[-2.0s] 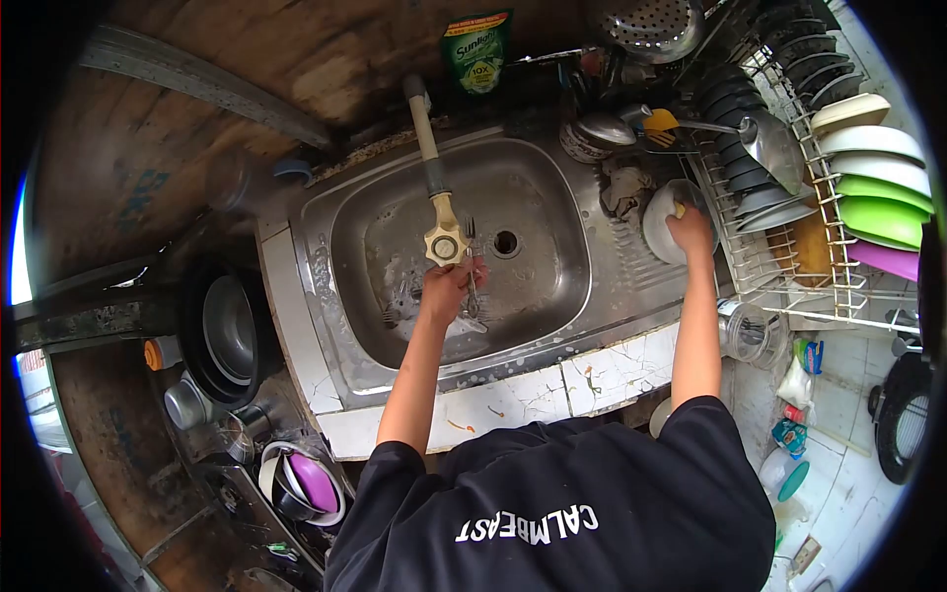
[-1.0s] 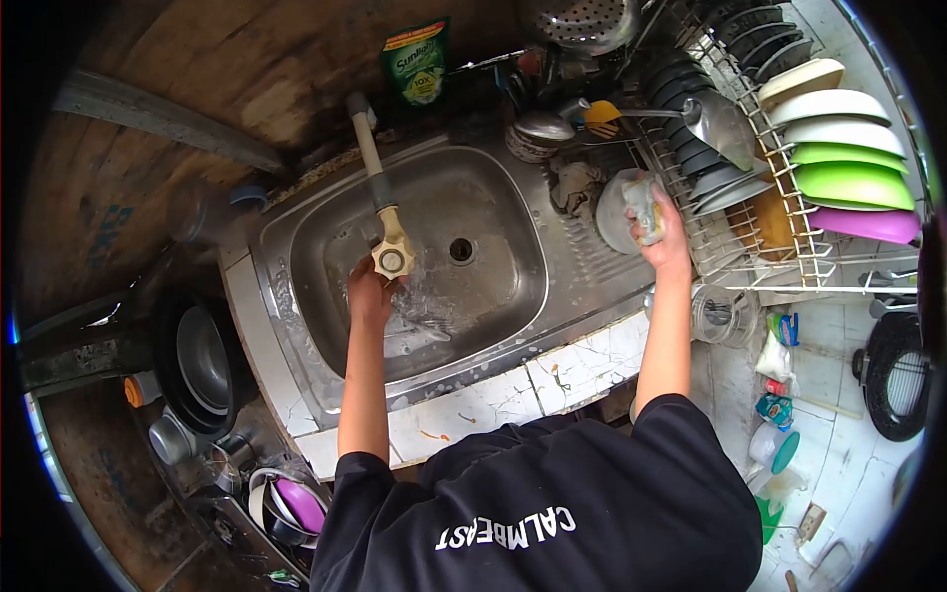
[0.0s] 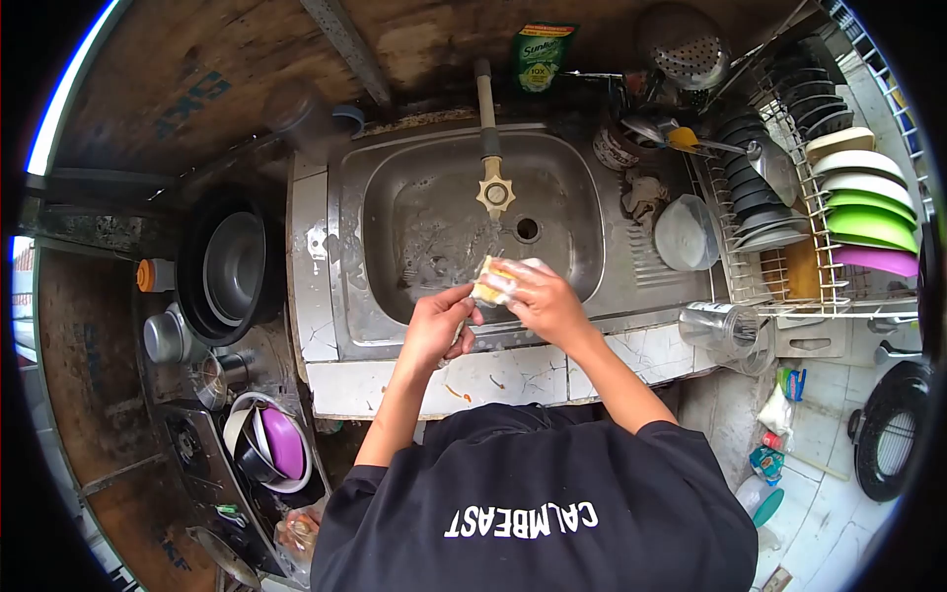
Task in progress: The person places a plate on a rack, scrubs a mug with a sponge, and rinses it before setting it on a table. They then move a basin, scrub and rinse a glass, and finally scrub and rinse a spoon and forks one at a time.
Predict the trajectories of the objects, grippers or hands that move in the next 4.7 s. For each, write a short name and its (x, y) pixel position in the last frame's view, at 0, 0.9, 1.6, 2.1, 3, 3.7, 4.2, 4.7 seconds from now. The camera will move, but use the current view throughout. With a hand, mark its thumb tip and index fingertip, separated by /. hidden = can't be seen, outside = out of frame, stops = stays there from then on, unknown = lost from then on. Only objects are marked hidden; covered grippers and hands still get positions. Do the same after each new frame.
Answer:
yellow and green sponge: (497, 280) (542, 240) (522, 265) (525, 264) (542, 257) (541, 216) (507, 206) (666, 197)
metal fork: (465, 320) (503, 278) (496, 286) (518, 273) (546, 251) (534, 190) (470, 186) (428, 230)
left hand: (471, 302)/(476, 288) (495, 294)/(506, 289) (491, 305)/(500, 284) (513, 301)/(519, 279) (531, 293)/(537, 268) (528, 175)/(521, 194) (426, 150)/(429, 159) (371, 213)/(376, 217)
right hand: (514, 292)/(496, 272) (553, 260)/(534, 242) (531, 278)/(515, 261) (530, 249)/(518, 252) (546, 240)/(536, 239) (525, 205)/(533, 208) (516, 221)/(522, 210) (665, 204)/(674, 200)

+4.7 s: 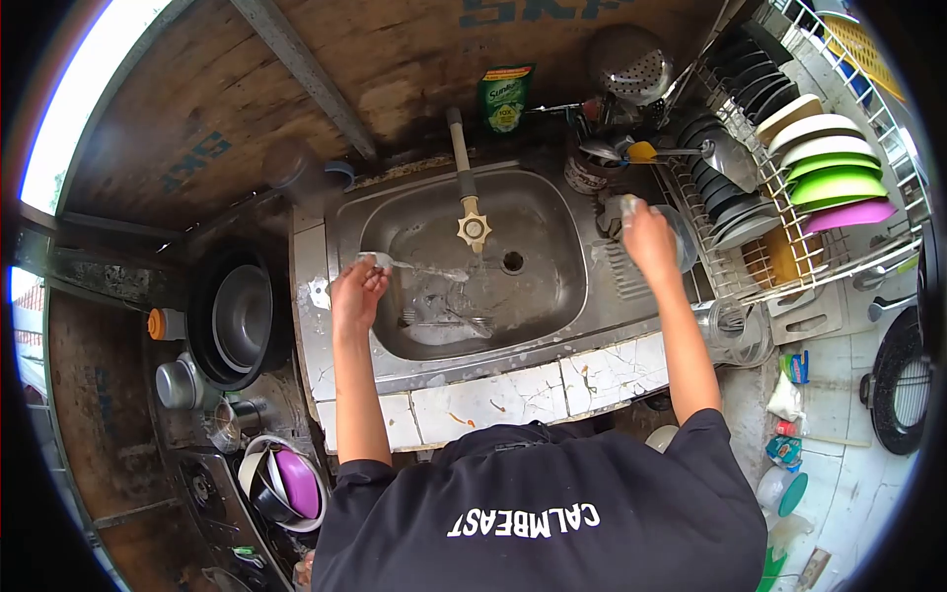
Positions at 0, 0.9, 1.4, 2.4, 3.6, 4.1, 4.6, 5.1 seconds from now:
yellow and green sponge: (629, 209) (667, 248) stops
metal fork: (417, 268) (491, 269) (465, 293) (470, 267) (440, 289) (534, 236) (465, 275) (567, 277)
left hand: (366, 256)/(371, 259) (483, 287)/(488, 289) (457, 302)/(463, 306) (467, 286)/(469, 292) (407, 310)/(408, 319) (486, 255)/(490, 263) (406, 263)/(402, 264) (435, 295)/(434, 274)
right hand: (629, 216)/(637, 210) (498, 239)/(490, 238) (464, 253)/(459, 254) (471, 243)/(464, 245) (463, 264)/(462, 264) (566, 225)/(563, 214) (469, 290)/(460, 270) (573, 287)/(567, 274)

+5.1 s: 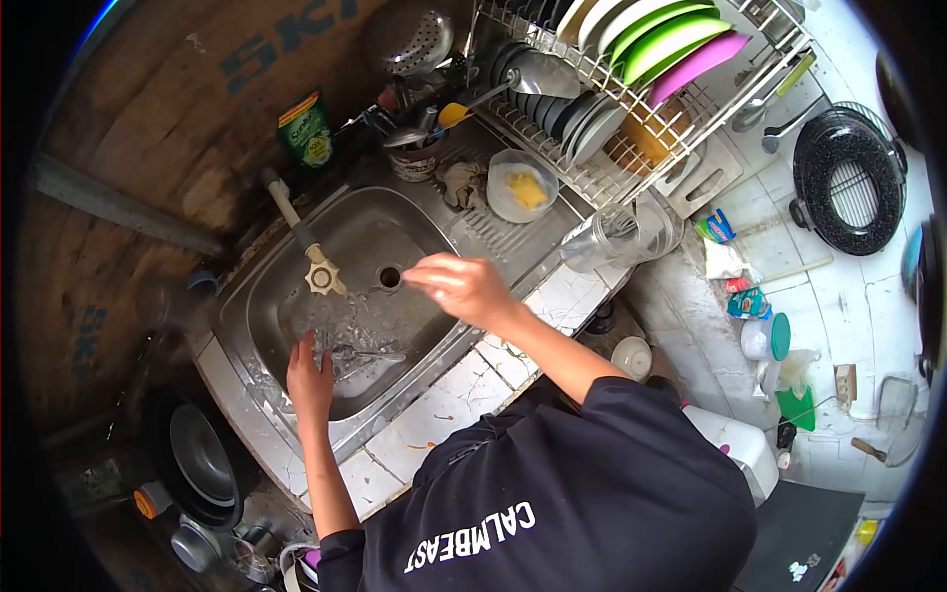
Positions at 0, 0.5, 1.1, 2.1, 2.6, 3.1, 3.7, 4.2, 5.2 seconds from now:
yellow and green sponge: (525, 188) (525, 188) (525, 188) (525, 188) (525, 188) (518, 185) (524, 175) (425, 236) (391, 231)
metal fork: (416, 281) (650, 220) hidden hidden hidden hidden hidden hidden hidden
metal spoon: (367, 354) (373, 349) (356, 345) (371, 291) (380, 288) (377, 319) (364, 313) (388, 296) (380, 293)
left hand: (325, 354)/(313, 336) (346, 357)/(336, 347) (315, 339)/(314, 336) (358, 290)/(358, 281) (380, 294)/(388, 298) (376, 335)/(378, 319) (365, 330)/(370, 317) (387, 313)/(395, 300) (381, 314)/(378, 309)
right hand: (427, 286)/(413, 279) (679, 221)/(678, 207) (433, 293)/(427, 278) (385, 301)/(382, 310) (420, 270)/(421, 275) (518, 197)/(514, 177) (519, 172)/(521, 166) (426, 246)/(417, 230) (390, 247)/(386, 236)

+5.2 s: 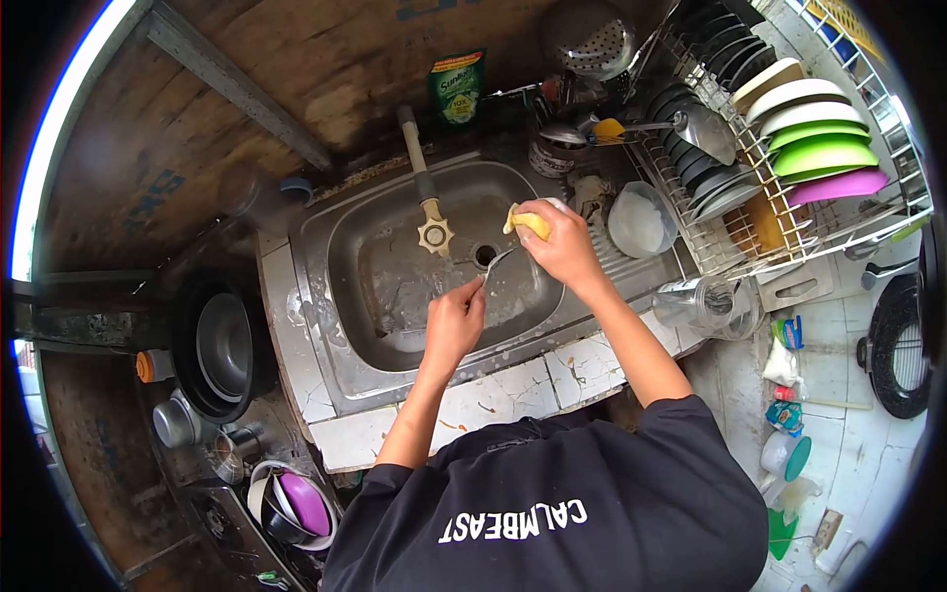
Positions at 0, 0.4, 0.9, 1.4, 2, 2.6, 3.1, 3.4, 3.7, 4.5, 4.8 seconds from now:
yellow and green sponge: (528, 222) (508, 272) (520, 256) (500, 257) (514, 230) (464, 216) (546, 221) (647, 228) stops
metal spoon: (488, 274) (486, 298) (495, 294) (488, 262) (515, 233) (463, 219) (397, 244) (428, 293) (472, 261) (447, 287) (441, 275)
left hand: (482, 294)/(479, 288) (489, 302)/(484, 292) (492, 310)/(488, 299) (490, 282)/(485, 274) (485, 195)/(475, 193) (431, 187)/(435, 191) (328, 224)/(333, 225) (379, 287)/(383, 286) (428, 265)/(432, 264) (437, 308)/(438, 297) (434, 293)/(438, 288)
right hand: (520, 236)/(521, 224) (499, 269)/(502, 259) (516, 254)/(521, 244) (497, 229)/(488, 235) (489, 214)/(494, 234) (465, 231)/(469, 217) (535, 226)/(546, 236) (638, 223)/(651, 222) (539, 254)/(538, 259) (446, 239)/(441, 245) (443, 234)/(432, 234)

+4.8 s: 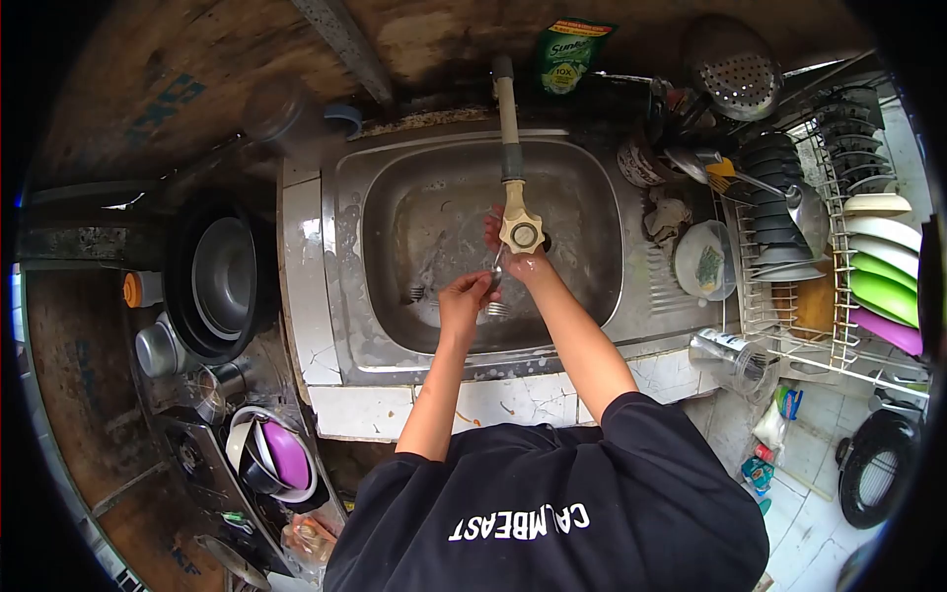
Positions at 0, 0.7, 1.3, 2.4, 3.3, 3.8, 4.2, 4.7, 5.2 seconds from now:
yellow and green sponge: (709, 265) (709, 265) (709, 265) (709, 265) (709, 265) (710, 266) (701, 247) (686, 263) (564, 266)
metal spoon: (497, 260) (515, 263) (490, 274) (496, 279) (776, 376) hidden hidden hidden hidden
metal fork: (482, 308) (482, 308) (482, 308) (482, 308) (476, 292) (515, 301) (529, 317) (546, 316) (548, 327)
left hand: (485, 280)/(490, 274) (495, 266)/(504, 262) (455, 286)/(455, 290) (449, 299)/(448, 287) (461, 297)/(469, 292) (500, 312)/(507, 300) (526, 325)/(526, 320) (538, 326)/(546, 306) (541, 330)/(543, 341)
right hand: (510, 215)/(496, 211) (531, 218)/(519, 218) (522, 250)/(519, 244) (510, 289)/(504, 275) (784, 390)/(790, 381) (726, 271)/(735, 263) (703, 266)/(712, 248) (699, 277)/(704, 251) (581, 302)/(571, 285)

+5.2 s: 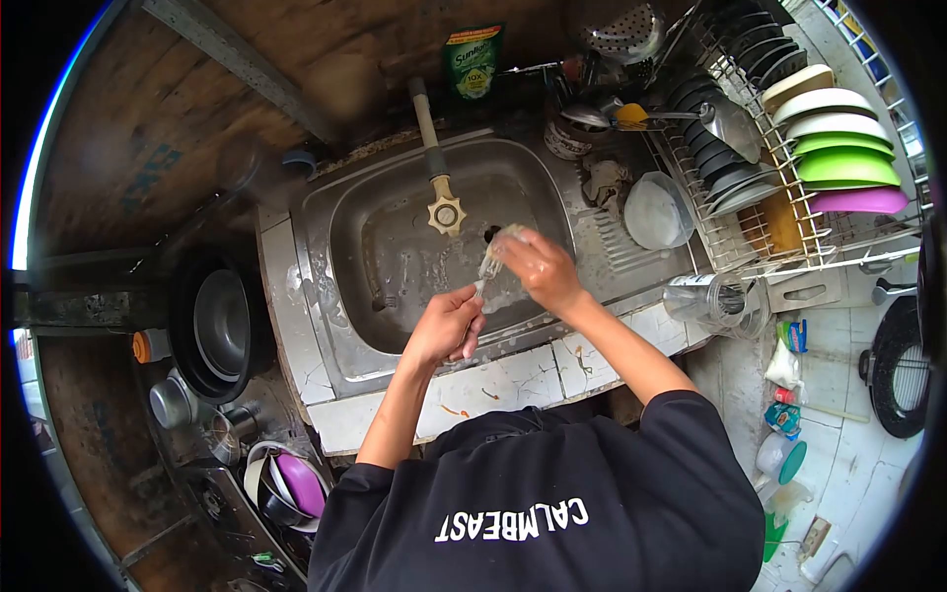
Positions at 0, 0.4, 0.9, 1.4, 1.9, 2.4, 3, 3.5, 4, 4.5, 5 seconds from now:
yellow and green sponge: (506, 244) (517, 222) (509, 245) (512, 263) (510, 250) (507, 245) (526, 244) (534, 226) (666, 199) (662, 209) (662, 209)
metal fork: (479, 287) (485, 284) (492, 284) (491, 279) (500, 271) (502, 253) (521, 190) (412, 166) (429, 273) (483, 246) (457, 253)
left hand: (479, 295)/(485, 306) (482, 295)/(493, 295) (486, 312)/(485, 290) (485, 310)/(485, 281) (485, 311)/(495, 275) (497, 288)/(496, 260) (511, 160)/(510, 170) (365, 121)/(363, 129) (390, 250)/(392, 250) (456, 236)/(459, 228) (446, 244)/(446, 253)
right hand: (515, 264)/(500, 250) (529, 237)/(510, 219) (527, 270)/(503, 252) (522, 245)/(515, 242) (503, 215)/(502, 225) (503, 222)/(494, 231) (520, 227)/(527, 235) (543, 229)/(551, 221) (665, 189)/(675, 186) (498, 254)/(498, 248) (452, 252)/(459, 259)

